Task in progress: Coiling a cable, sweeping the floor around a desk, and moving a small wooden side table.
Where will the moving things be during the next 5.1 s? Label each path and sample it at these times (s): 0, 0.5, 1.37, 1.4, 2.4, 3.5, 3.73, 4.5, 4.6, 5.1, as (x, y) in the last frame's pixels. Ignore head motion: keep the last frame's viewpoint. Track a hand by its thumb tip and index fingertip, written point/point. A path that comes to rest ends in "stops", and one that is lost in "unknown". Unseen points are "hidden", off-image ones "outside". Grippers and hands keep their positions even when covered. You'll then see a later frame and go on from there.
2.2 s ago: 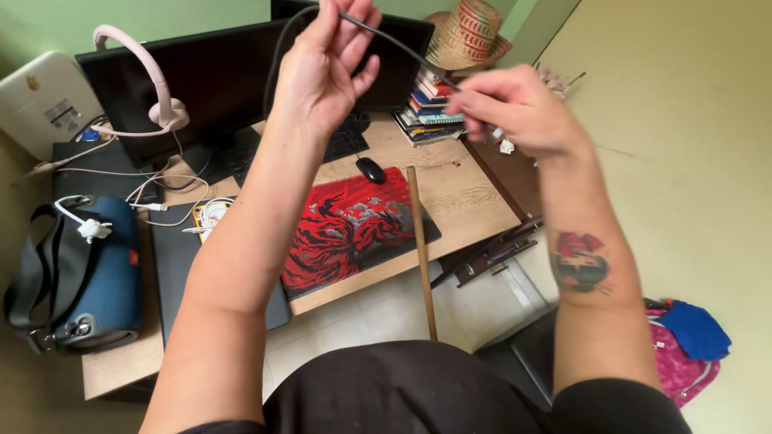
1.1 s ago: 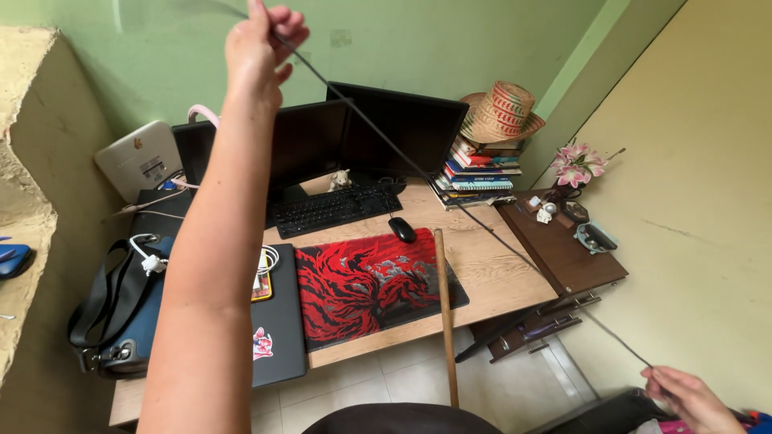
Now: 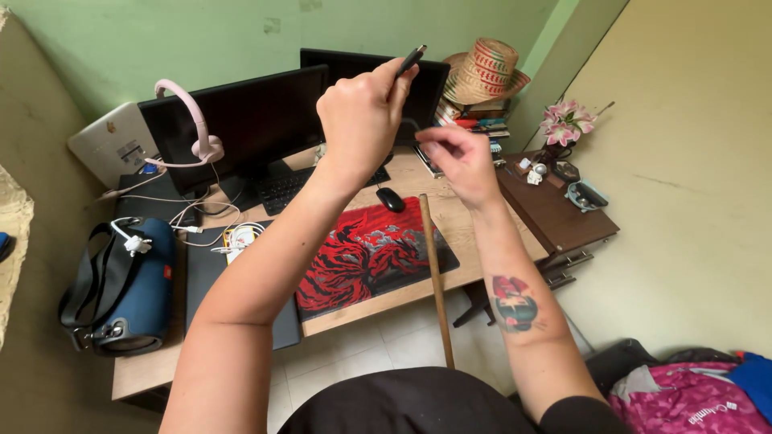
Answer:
black USB cable: (408, 121) (376, 166) (349, 131) (361, 110) (402, 134) (313, 90) (355, 143) (340, 89) (351, 118) (398, 81)
left hand: (412, 70)/(403, 68) (395, 66)/(382, 70) (338, 89)/(366, 109) (353, 102)/(374, 126) (361, 53)/(389, 71) (349, 61)/(347, 83) (380, 137)/(370, 178) (331, 39)/(347, 51) (316, 29)/(334, 56) (352, 63)/(344, 104)
right hand: (426, 145)/(420, 136) (386, 148)/(382, 142) (373, 101)/(367, 107) (367, 106)/(362, 112) (386, 86)/(377, 78) (347, 161)/(332, 160) (385, 166)/(387, 159) (357, 151)/(348, 130) (354, 150)/(347, 137) (413, 114)/(400, 96)

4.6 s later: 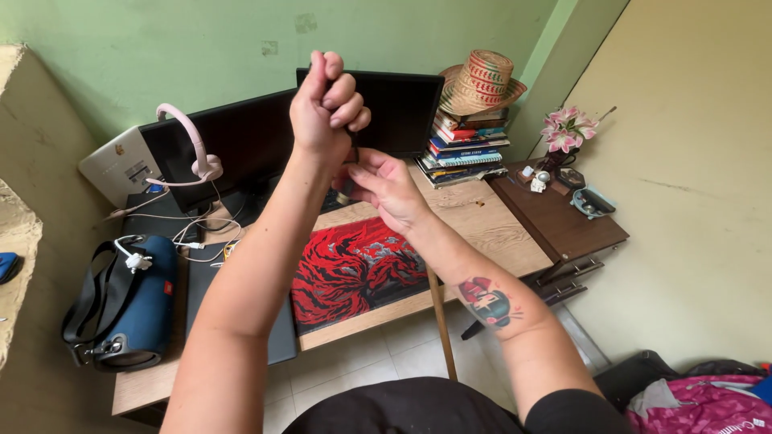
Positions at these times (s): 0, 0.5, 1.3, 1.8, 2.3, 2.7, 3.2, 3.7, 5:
black USB cable: (350, 135) (393, 97) (410, 98) (395, 111) (418, 121) (419, 114) (401, 107) (380, 101) (293, 140)
left hand: (310, 52)/(330, 76) (347, 83)/(341, 123) (378, 88)/(387, 116) (358, 78)/(366, 98) (380, 90)/(395, 111) (387, 93)/(396, 99) (354, 92)/(374, 103) (335, 78)/(357, 90) (279, 163)/(273, 149)
right hand: (354, 166)/(347, 154) (410, 128)/(397, 111) (415, 150)/(453, 70) (379, 182)/(381, 157) (428, 120)/(412, 114) (423, 139)/(420, 122) (408, 152)/(416, 126) (401, 188)/(395, 165) (330, 152)/(322, 152)

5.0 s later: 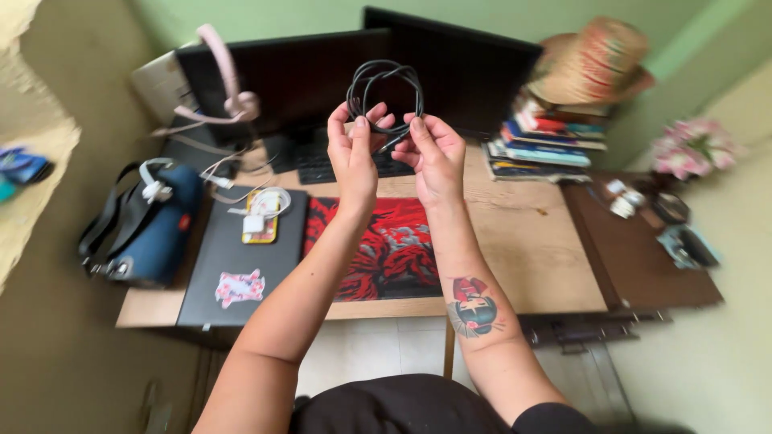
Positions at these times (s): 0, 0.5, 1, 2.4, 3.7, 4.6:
black USB cable: (385, 99) (211, 111) (259, 185) (295, 204) stops
wooden-handled broom with green bristles: (450, 350) (450, 350) (450, 350) (546, 380) hidden outside
left hand: (360, 119)/(357, 101) (198, 132)/(191, 123) (246, 189)/(236, 183) (380, 313)/(382, 311) outside outside
right hand: (418, 120)/(409, 117) (247, 118)/(246, 118) (279, 189)/(282, 193) (549, 295)/(557, 305) unknown

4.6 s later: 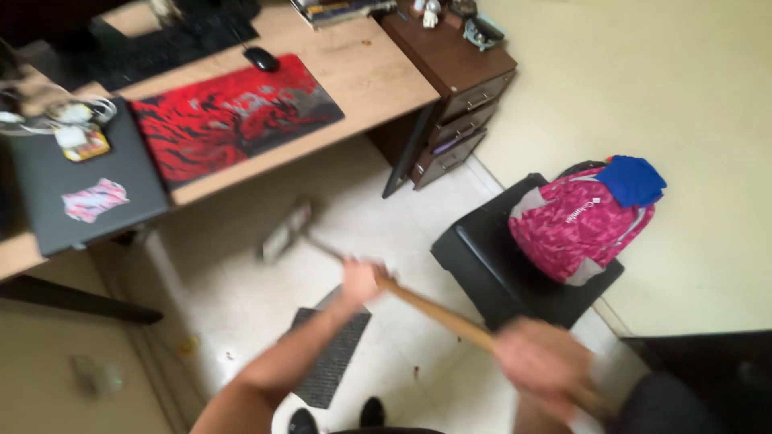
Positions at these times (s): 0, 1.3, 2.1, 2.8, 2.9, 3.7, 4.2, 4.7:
wooden-handled broom with green bristles: (404, 293) (340, 214) (287, 263) (273, 310) (291, 327) (149, 287) (206, 285) (324, 322)
left hand: (395, 277)/(379, 280) (377, 254)/(372, 241) (353, 282)/(340, 285) (370, 318)/(342, 327) (396, 330)/(366, 342) (237, 263)/(229, 284) (299, 279)/(285, 292) (416, 331)/(410, 328)
right hand: (570, 417)/(533, 388) (395, 266)/(396, 263) (377, 315)/(383, 317) (386, 381)/(393, 365) (432, 401)/(440, 382) (251, 362)/(282, 340) (299, 331)/(323, 338) outside

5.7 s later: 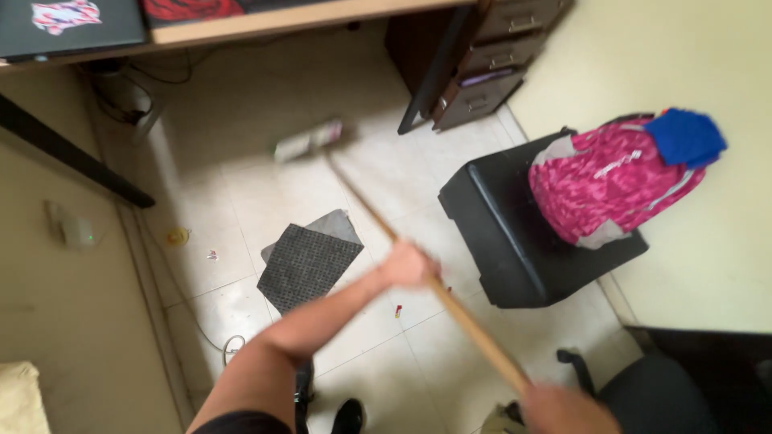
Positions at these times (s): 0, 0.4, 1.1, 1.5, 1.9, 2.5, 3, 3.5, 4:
wooden-handled broom with green bristles: (404, 247) (390, 129) (381, 242) (355, 306) (286, 261) (340, 265) (389, 267) (413, 219) (480, 357)
left hand: (436, 270)/(429, 268) (420, 195)/(423, 180) (413, 280)/(411, 278) (382, 340)/(376, 334) (298, 281)/(294, 276) (352, 270)/(337, 278) (403, 307)/(404, 291) (423, 265)/(424, 246) (512, 423)/(513, 408)
right hand: (507, 375)/(511, 377) (413, 203)/(421, 205) (512, 420)/(513, 410) outside (387, 378)/(386, 371) (433, 405)/(422, 396) (474, 429)/(474, 417) (417, 329)/(426, 330) outside

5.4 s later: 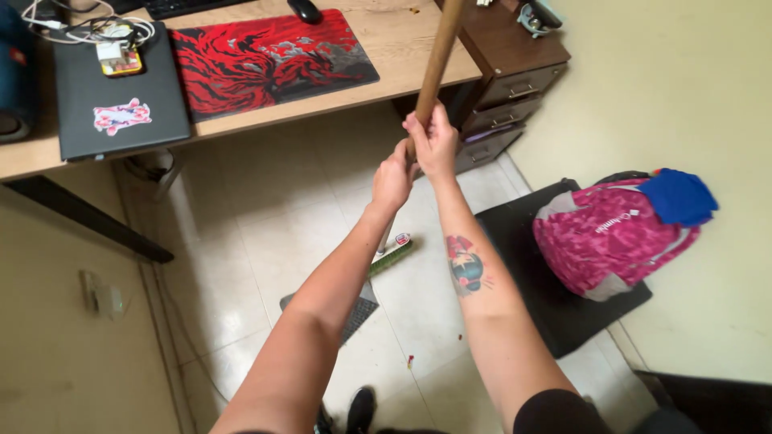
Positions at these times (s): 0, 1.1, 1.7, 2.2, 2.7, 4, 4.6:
wooden-handled broom with green bristles: (415, 139) (354, 156) (355, 121) stops
gray floor mats: (352, 313) (352, 313) (324, 321) (306, 327) (382, 305) (562, 86) (469, 62)
left hand: (416, 165)/(407, 144) (322, 295)/(315, 273) (292, 341)/(273, 336) (314, 343)/(320, 343) (325, 276)/(328, 273) (325, 185)/(308, 175) (468, 52)/(457, 35)
right hand: (408, 116)/(417, 101) (351, 146)/(357, 131) (367, 305)/(370, 294) (351, 343)/(345, 303) (388, 276)/(391, 274) outside (412, 149)/(425, 112)

